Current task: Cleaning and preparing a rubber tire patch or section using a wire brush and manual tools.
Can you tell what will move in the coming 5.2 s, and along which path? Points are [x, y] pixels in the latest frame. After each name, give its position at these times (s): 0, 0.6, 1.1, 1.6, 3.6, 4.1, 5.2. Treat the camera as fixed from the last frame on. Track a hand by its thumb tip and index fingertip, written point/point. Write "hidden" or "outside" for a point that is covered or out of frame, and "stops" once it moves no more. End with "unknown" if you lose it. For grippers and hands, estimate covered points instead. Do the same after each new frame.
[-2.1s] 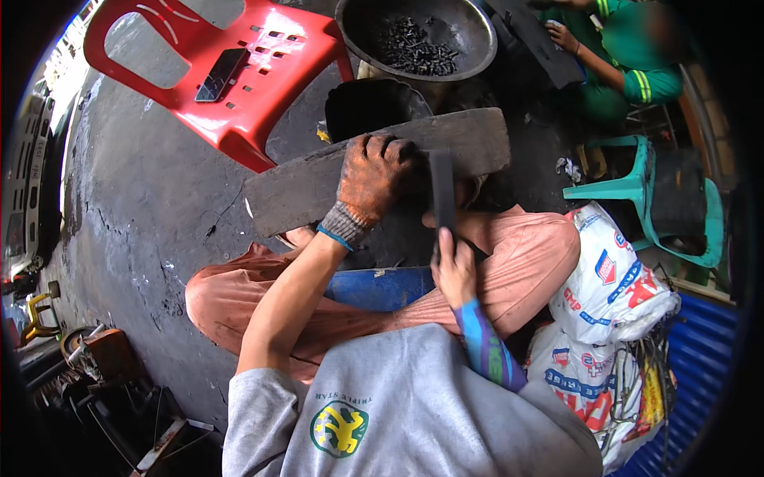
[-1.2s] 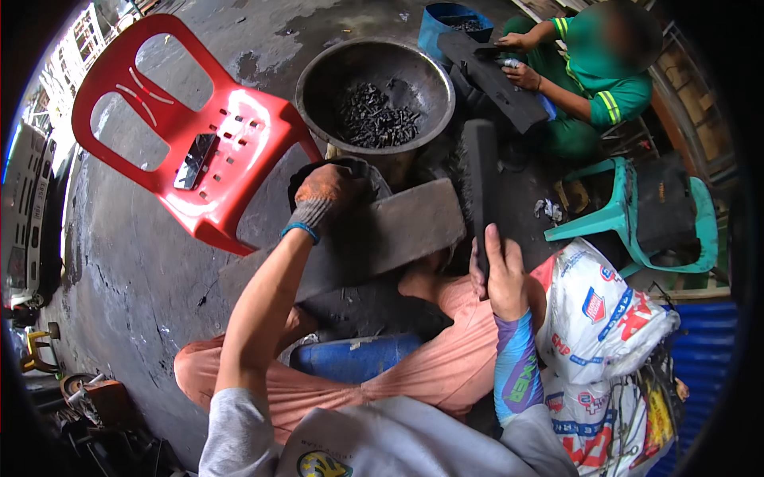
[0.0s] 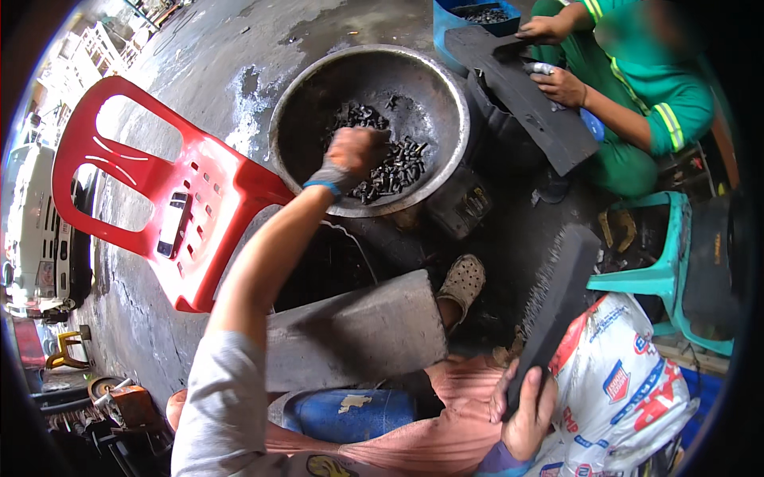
wire brush with dark wooden handle: [554, 310] [390, 346] [342, 350] [366, 379] [381, 379] [392, 353] [435, 360]
small dark metal bolt: hidden hidden [316, 322] [331, 330] [339, 342] hidden hidden
left hand: [379, 147]/[381, 140] [317, 343]/[310, 316] [320, 339]/[313, 323] [319, 336]/[316, 320] [324, 343]/[317, 331] [288, 351]/[288, 334] [267, 335]/[264, 314]
right hand: [537, 369]/[513, 372] [392, 386]/[397, 381] [342, 383]/[353, 380] [364, 399]/[374, 389] [378, 411]/[382, 408] [399, 380]/[417, 378] [406, 384]/[413, 400]

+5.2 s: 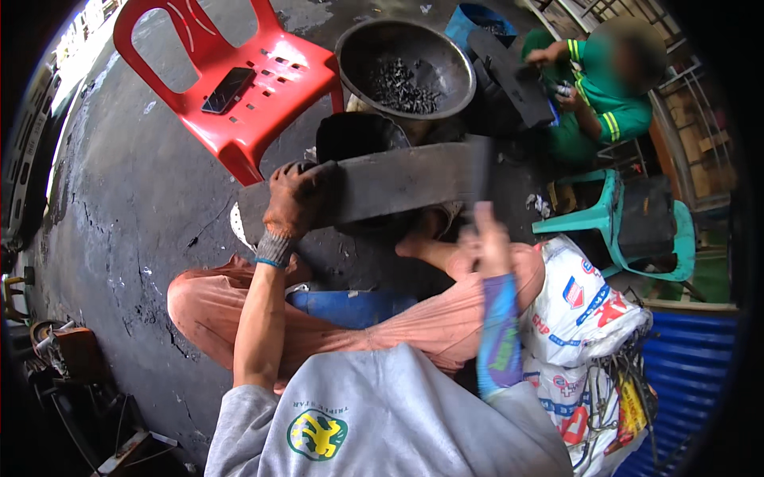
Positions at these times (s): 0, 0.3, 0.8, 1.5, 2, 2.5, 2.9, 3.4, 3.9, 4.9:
wire brush with dark wooden handle: [480, 185] [535, 202] [423, 197] [430, 201] [412, 172] [419, 228] [421, 220] [396, 198] [384, 196] [402, 223]
small dark metal bolt: hidden hidden [397, 184] hidden hidden hidden hidden hidden hidden [371, 183]
left hand: [324, 182]/[330, 160] [363, 181]/[366, 166] [391, 200]/[380, 169] [384, 195]/[391, 178] [388, 201]/[391, 184] [386, 202]/[389, 182] [381, 197]/[383, 181] [361, 206]/[364, 183] [353, 213]/[358, 189] [359, 194]/[349, 192]
right hand: [458, 207]/[455, 234] [533, 201]/[514, 214] [421, 213]/[414, 225] [428, 221]/[425, 232] [413, 211]/[413, 212] [414, 244]/[410, 249] [417, 239]/[415, 248] [396, 226]/[400, 238] [382, 229]/[388, 239] [393, 245]/[401, 246]

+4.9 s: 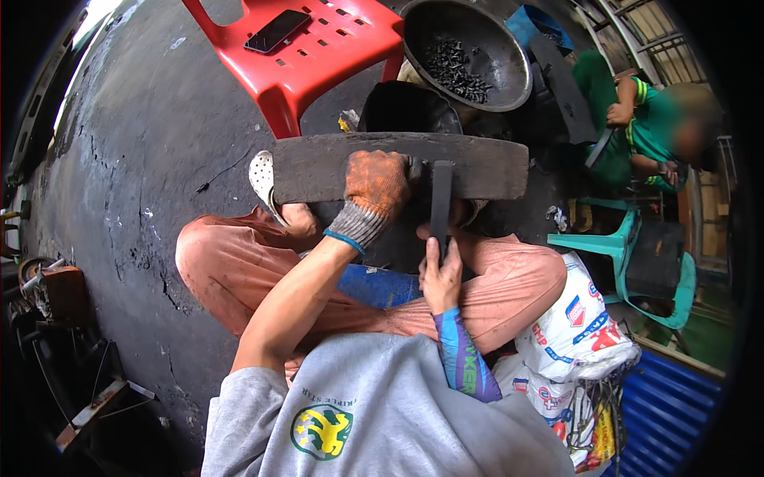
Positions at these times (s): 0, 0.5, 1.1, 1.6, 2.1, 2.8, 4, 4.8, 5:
wire brush with dark wooden handle: [441, 211] [449, 177] [427, 196] [540, 179] [555, 195] [557, 185] [533, 179] [543, 183] [528, 176]
left hand: [405, 172]/[393, 168] [411, 158]/[388, 164] [397, 147]/[384, 151] [429, 104]/[406, 106] [432, 84]/[422, 80] [431, 88]/[419, 82] [422, 82]/[418, 80] [448, 81]/[451, 76] [484, 106]/[489, 98]
right hand: [429, 232]/[433, 233] [417, 223]/[431, 206] [411, 231]/[414, 229] [530, 202]/[519, 211] [553, 219]/[534, 213] [550, 209]/[537, 208] [527, 201]/[521, 204] [534, 206]/[525, 210] [520, 203]/[511, 207]

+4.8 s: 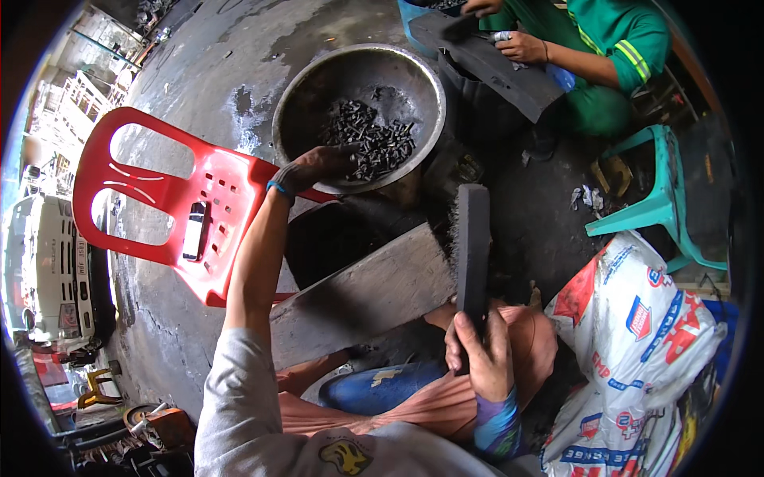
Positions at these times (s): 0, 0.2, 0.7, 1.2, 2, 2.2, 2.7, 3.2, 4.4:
wire brush with dark wooden handle: [473, 262] [442, 271] [385, 307] [352, 308] [341, 303] [374, 325] [375, 322] [391, 346] [330, 303]
small dark metal bolt: hidden [343, 208] [334, 292] [344, 317] [338, 311] [343, 310] hidden hidden [332, 315]
left hand: [349, 170]/[357, 155] [345, 223]/[359, 193] [333, 309]/[325, 287] [341, 325]/[328, 306] [339, 327]/[335, 311] [341, 324]/[338, 308] [345, 321]/[338, 305] [338, 325]/[330, 300] [331, 328]/[316, 309]
right hand: [455, 316]/[458, 313] [433, 321]/[436, 318] [385, 340]/[394, 340] [362, 339]/[377, 337] [348, 334]/[364, 338] [376, 354]/[386, 358] [379, 350]/[390, 353] [394, 364]/[398, 369] [336, 331]/[351, 340]

